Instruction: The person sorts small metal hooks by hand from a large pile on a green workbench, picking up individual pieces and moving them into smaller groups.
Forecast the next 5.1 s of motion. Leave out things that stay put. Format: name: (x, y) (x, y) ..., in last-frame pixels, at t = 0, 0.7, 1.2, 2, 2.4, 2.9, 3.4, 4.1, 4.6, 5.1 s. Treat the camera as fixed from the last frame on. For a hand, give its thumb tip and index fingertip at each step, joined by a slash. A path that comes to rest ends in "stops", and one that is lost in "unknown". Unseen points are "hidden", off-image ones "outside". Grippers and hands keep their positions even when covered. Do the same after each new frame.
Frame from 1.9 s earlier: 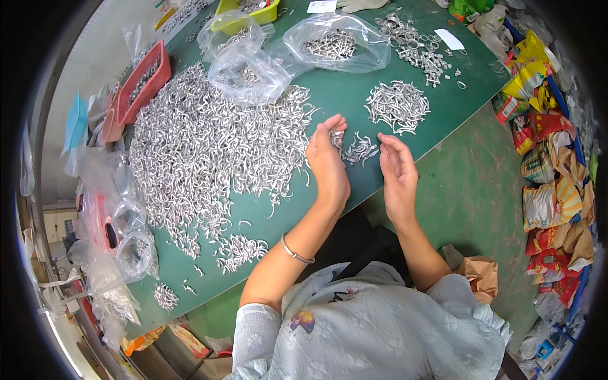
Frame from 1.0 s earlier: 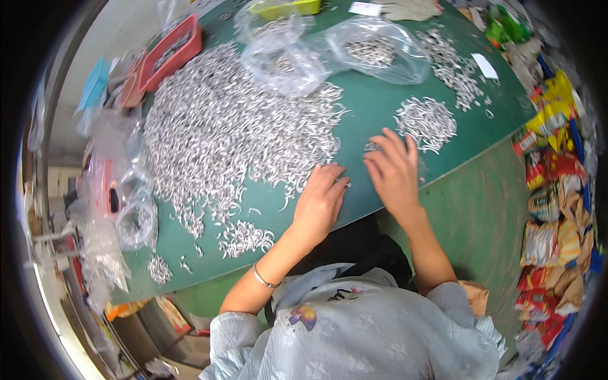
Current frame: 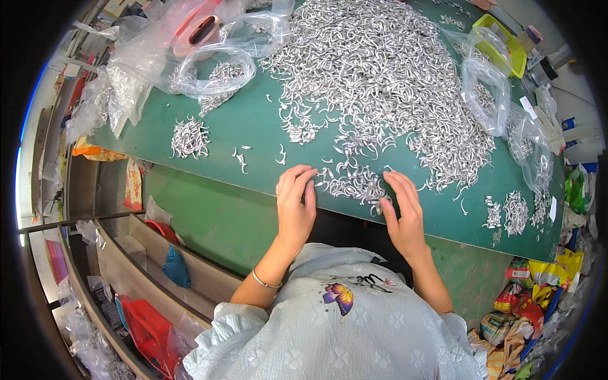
left hand: (309, 184)/(312, 169) (321, 169)/(330, 153) (334, 165)/(337, 156) (342, 179)/(345, 173) (339, 157)/(335, 143) (342, 166)/(340, 159) (335, 163)/(352, 144) (297, 156)/(293, 134) (311, 146)/(315, 133) (312, 155)/(310, 139)
right hand: (380, 201)/(384, 178) (365, 166)/(353, 148) (383, 159)/(379, 146) (372, 147)/(372, 139) (372, 151)/(371, 145) (376, 149)/(374, 140) (374, 154)/(372, 149) (354, 151)/(348, 143) (345, 139)/(341, 131) (347, 146)/(345, 137)

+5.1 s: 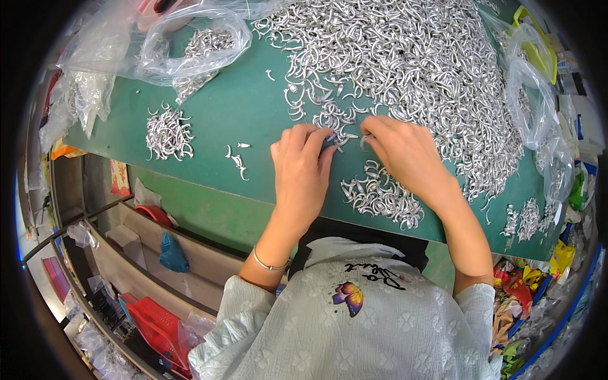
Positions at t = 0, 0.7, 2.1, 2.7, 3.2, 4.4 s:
curved silver metal hook: hidden hidden (381, 148) (441, 170) (505, 211) hidden
left hand: (329, 150)/(329, 132) (337, 161)/(337, 141) (324, 158)/(328, 139) (340, 169)/(348, 154) (343, 167)/(354, 155) (329, 154)/(328, 143)
right hand: (373, 140)/(371, 129) (399, 153)/(402, 145) (378, 163)/(382, 145) (442, 156)/(438, 158) (507, 215)/(509, 210) (391, 135)/(393, 124)

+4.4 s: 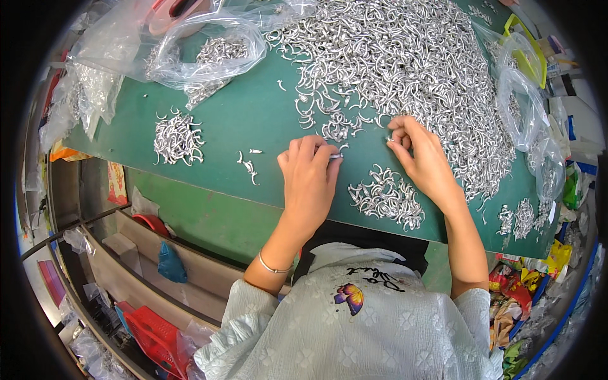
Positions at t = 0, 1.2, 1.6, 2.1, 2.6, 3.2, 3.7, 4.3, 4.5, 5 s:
curved silver metal hook: hidden hidden hidden hidden hidden (357, 134) (387, 138) (395, 135) hidden hidden
left hand: (335, 161)/(335, 150) (357, 163)/(363, 153) (356, 165)/(361, 154) (353, 171)/(358, 160) (349, 174)/(354, 164) (351, 176)/(355, 166) stops
right hand: (393, 143)/(394, 133) (397, 151)/(387, 147) (398, 145)/(397, 137) (400, 147)/(395, 148) (358, 136)/(360, 131) (364, 138)/(367, 129) (393, 122)/(382, 122) (395, 116)/(389, 129) (384, 107)/(384, 123) (377, 122)/(374, 123)

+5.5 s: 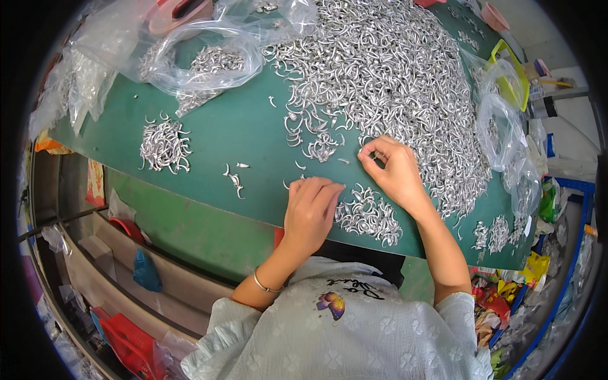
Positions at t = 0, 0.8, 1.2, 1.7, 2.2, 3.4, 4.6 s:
left hand: (336, 194)/(341, 187) (327, 198)/(339, 183) (317, 184)/(327, 173) (327, 198)/(353, 181) (335, 210)/(363, 199) (327, 197)/(339, 184) (322, 189)/(334, 181)
right hand: (362, 156)/(367, 155) (354, 160)/(357, 156) (351, 174)/(342, 173) (359, 170)/(352, 160) (373, 176)/(367, 160) (356, 167)/(357, 160) (415, 210)/(420, 200)

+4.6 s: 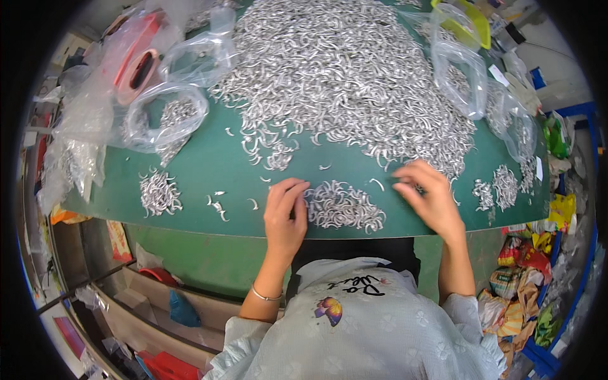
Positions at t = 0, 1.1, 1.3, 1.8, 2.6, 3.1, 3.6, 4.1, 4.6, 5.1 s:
right hand: (396, 188)/(397, 176) (305, 165)/(301, 152) (324, 174)/(328, 167) (327, 162)/(323, 155) (339, 162)/(331, 156) (398, 172)/(397, 168) (387, 192)/(385, 185) (465, 189)/(469, 184) (410, 170)/(413, 162) (365, 169)/(363, 161)

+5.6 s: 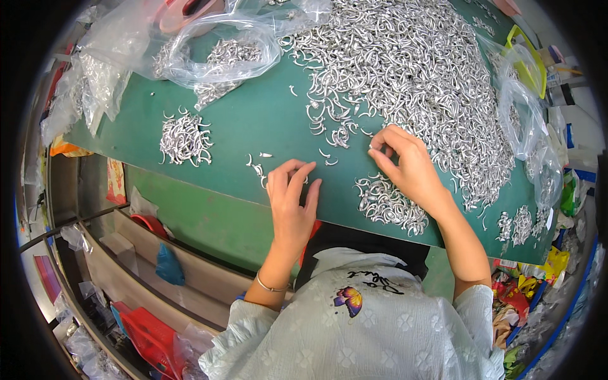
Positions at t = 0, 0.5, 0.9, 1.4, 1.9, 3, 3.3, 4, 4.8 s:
left hand: (316, 183)/(312, 163) (316, 180)/(318, 160) (322, 175)/(323, 156) (325, 173)/(327, 158) (325, 173)/(328, 159) (324, 171)/(325, 160) (324, 172)/(325, 161) (323, 170)/(323, 156) (315, 175)/(324, 163)
right hand: (373, 159)/(375, 152) (362, 155)/(365, 149) (381, 152)/(380, 146) (367, 144)/(364, 131) (386, 146)/(381, 143) (369, 162)/(375, 156) (371, 157)/(376, 151) (365, 153)/(373, 143) (363, 156)/(363, 147)

